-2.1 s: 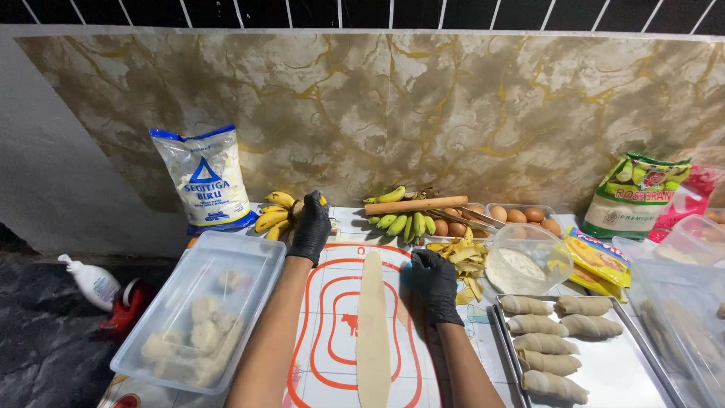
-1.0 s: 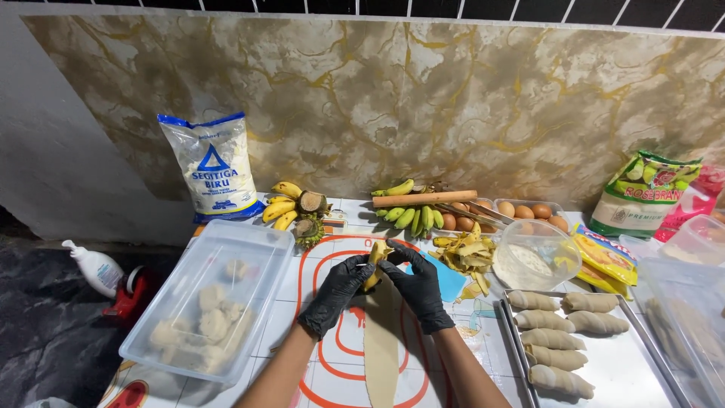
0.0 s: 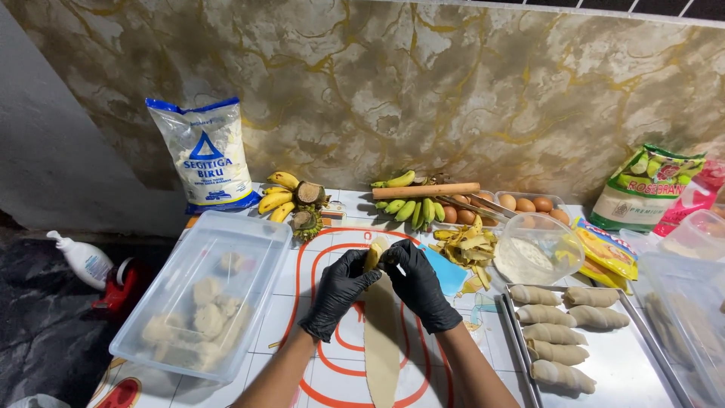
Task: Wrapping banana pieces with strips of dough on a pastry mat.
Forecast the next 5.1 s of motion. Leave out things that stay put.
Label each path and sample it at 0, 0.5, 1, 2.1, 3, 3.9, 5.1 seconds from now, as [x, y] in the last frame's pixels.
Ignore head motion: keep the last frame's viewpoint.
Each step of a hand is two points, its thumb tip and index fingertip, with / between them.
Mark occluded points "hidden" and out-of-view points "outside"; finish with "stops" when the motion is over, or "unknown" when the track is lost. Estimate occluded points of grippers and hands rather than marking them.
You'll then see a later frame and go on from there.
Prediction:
left hand: [383, 274]/[375, 255] [385, 271]/[376, 258] [385, 269]/[378, 250] [382, 273]/[371, 250] [381, 269]/[372, 248] [373, 262]/[366, 244] [371, 264]/[364, 243]

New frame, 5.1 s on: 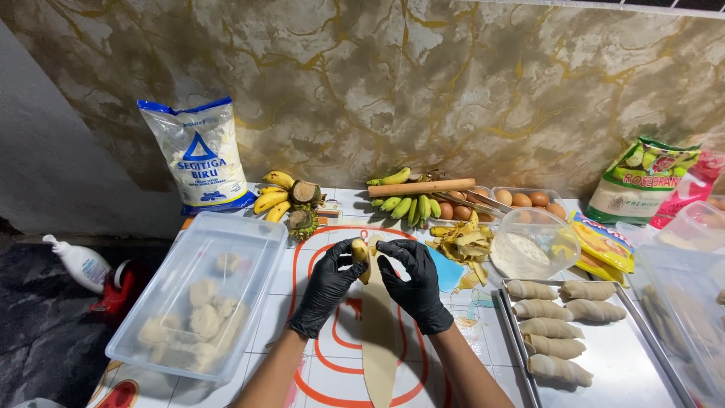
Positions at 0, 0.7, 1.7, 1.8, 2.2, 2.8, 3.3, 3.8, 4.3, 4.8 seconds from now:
small ripe banana: [361, 256] [364, 258] [368, 267] [368, 267] [369, 271] [370, 263] [363, 257] [349, 245] [350, 247] [322, 236]
left hand: [367, 262]/[360, 241] [376, 272]/[364, 245] [371, 262]/[366, 246] [369, 260]/[366, 247] [369, 257]/[370, 249] [379, 267]/[374, 246] [371, 254]/[367, 238] [345, 246]/[340, 230] [348, 249]/[338, 231] [315, 232]/[305, 223]
right hand: [383, 257]/[381, 244] [373, 259]/[375, 252] [383, 253]/[379, 259] [384, 254]/[379, 259] [377, 254]/[376, 254] [375, 254]/[374, 248] [376, 257]/[377, 255] [369, 260]/[371, 255] [372, 255]/[378, 249] [385, 249]/[388, 243]

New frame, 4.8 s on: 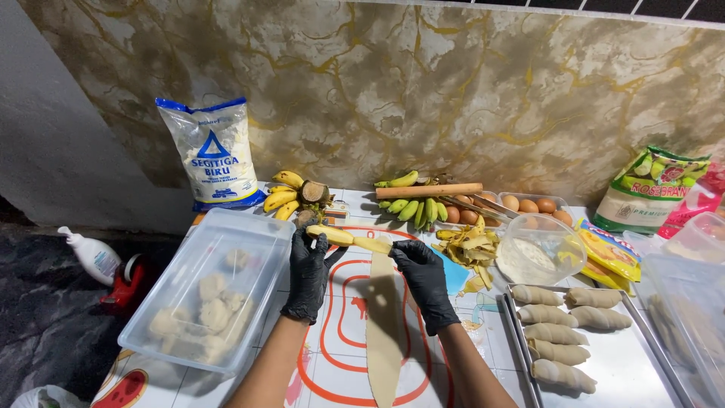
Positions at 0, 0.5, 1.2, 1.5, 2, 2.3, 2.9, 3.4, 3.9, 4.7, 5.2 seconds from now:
small ripe banana: [330, 235] [329, 235] [351, 244] [355, 249] [354, 247] [359, 250] [371, 252] [374, 253] [372, 255] [366, 246] [355, 241]
strip of banana peel: [374, 245] [375, 244] [456, 242] [462, 239] hidden hidden hidden hidden hidden hidden hidden
left hand: [323, 231]/[314, 221] [319, 230]/[312, 225] [342, 241]/[336, 231] [345, 246]/[340, 230] [345, 245]/[342, 228] [354, 253]/[353, 232] [367, 258]/[368, 236] [369, 259]/[373, 237] [370, 261]/[373, 238] [364, 252]/[358, 234] [345, 247]/[338, 228]
right hand: [391, 250]/[395, 244] [395, 251]/[396, 242] [463, 232]/[468, 228] [475, 231]/[482, 227] [479, 233]/[487, 224] [432, 231]/[437, 230] [379, 259]/[384, 249] [383, 258]/[382, 239] [382, 254]/[383, 252] [406, 245]/[402, 248] [418, 240]/[413, 241]

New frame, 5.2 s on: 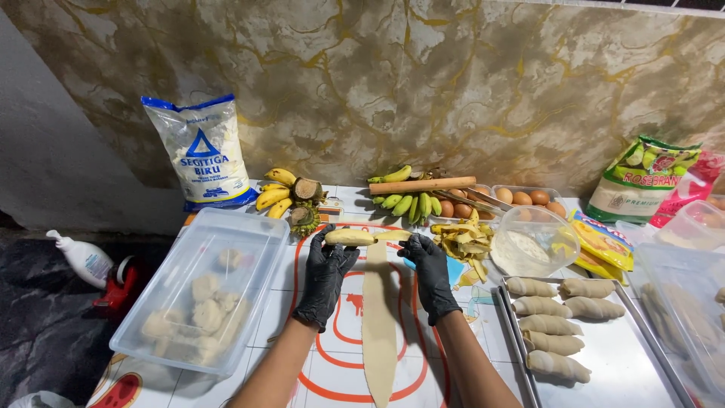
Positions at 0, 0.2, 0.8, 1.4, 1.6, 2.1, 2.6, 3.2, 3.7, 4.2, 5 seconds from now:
small ripe banana: [349, 238] [344, 239] [338, 243] [335, 241] [337, 241] [333, 240] [328, 238] [326, 237] [329, 238] [338, 241] [369, 257]
strip of banana peel: [393, 236] [385, 239] [381, 242] [375, 245] [378, 247] [366, 256] [365, 253] [372, 251] [456, 228] [463, 230] hidden
left hand: [339, 244]/[332, 226] [333, 241]/[330, 230] [327, 236]/[327, 233] [331, 235]/[321, 230] [336, 238]/[323, 232] [332, 236]/[318, 230] [328, 231]/[314, 227] [321, 224]/[311, 222] [326, 228]/[314, 224] [347, 241]/[333, 227] [375, 261]/[371, 244]
right hand: [412, 236]/[407, 237] [400, 240]/[395, 241] [401, 246]/[394, 246] [392, 245]/[385, 246] [397, 239]/[385, 241] [372, 262]/[373, 256] [369, 266]/[372, 264] [384, 257]/[382, 263] [478, 230]/[476, 240] [462, 235]/[466, 215] [378, 259]/[382, 250]

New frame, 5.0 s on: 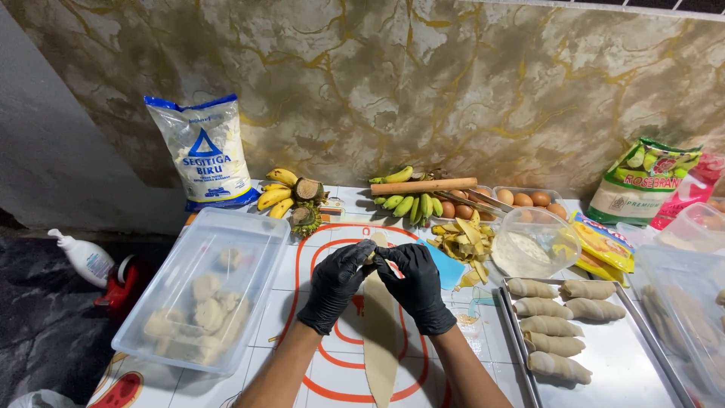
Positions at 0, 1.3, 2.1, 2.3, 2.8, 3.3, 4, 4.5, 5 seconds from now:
small ripe banana: [370, 257] [369, 255] [345, 240] [339, 236] [339, 237] [343, 237] [343, 236] [330, 234] [327, 234]
strip of banana peel: hidden hidden [389, 241] [395, 239] [398, 237] [404, 235] [405, 235] [466, 221] hidden
left hand: [376, 262]/[372, 244] [377, 260]/[369, 241] [343, 236]/[331, 230] [334, 234]/[323, 226] [329, 235]/[322, 227] [332, 237]/[326, 230] [331, 235]/[324, 231] [319, 229]/[311, 226] [315, 227]/[309, 227]
right hand: [379, 259]/[383, 250] [395, 246]/[391, 251] [413, 240]/[405, 249] [417, 242]/[413, 246] [420, 241]/[416, 245] [424, 238]/[423, 240] [428, 236]/[426, 241] [465, 230]/[462, 230] [477, 230]/[483, 226]

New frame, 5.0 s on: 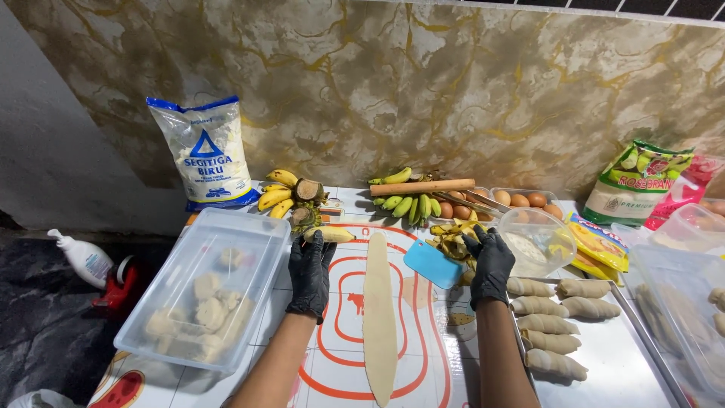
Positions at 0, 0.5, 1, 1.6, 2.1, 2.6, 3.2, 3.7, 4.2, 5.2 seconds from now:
small ripe banana: [328, 235] [361, 247] [373, 257] [378, 257] [370, 250] [337, 234] [334, 234] [341, 236] [355, 243] [366, 253]
strip of banana peel: hidden hidden hidden hidden [392, 243] [405, 240] [462, 233] hidden hidden hidden
left hand: [317, 228]/[310, 228] [370, 256]/[360, 234] [378, 261]/[376, 246] [382, 265]/[380, 249] [370, 255]/[360, 239] [327, 231]/[319, 225] [324, 230]/[317, 224] [330, 231]/[325, 224] [342, 238]/[344, 227] [365, 250]/[363, 234]
right hand: [476, 231]/[482, 227] [405, 233]/[409, 228] [378, 257]/[383, 250] [385, 250]/[389, 253] [405, 242]/[399, 245] [427, 237]/[421, 245] [482, 235]/[484, 229] [428, 232]/[432, 220] [370, 263]/[374, 249] [385, 250]/[382, 248]

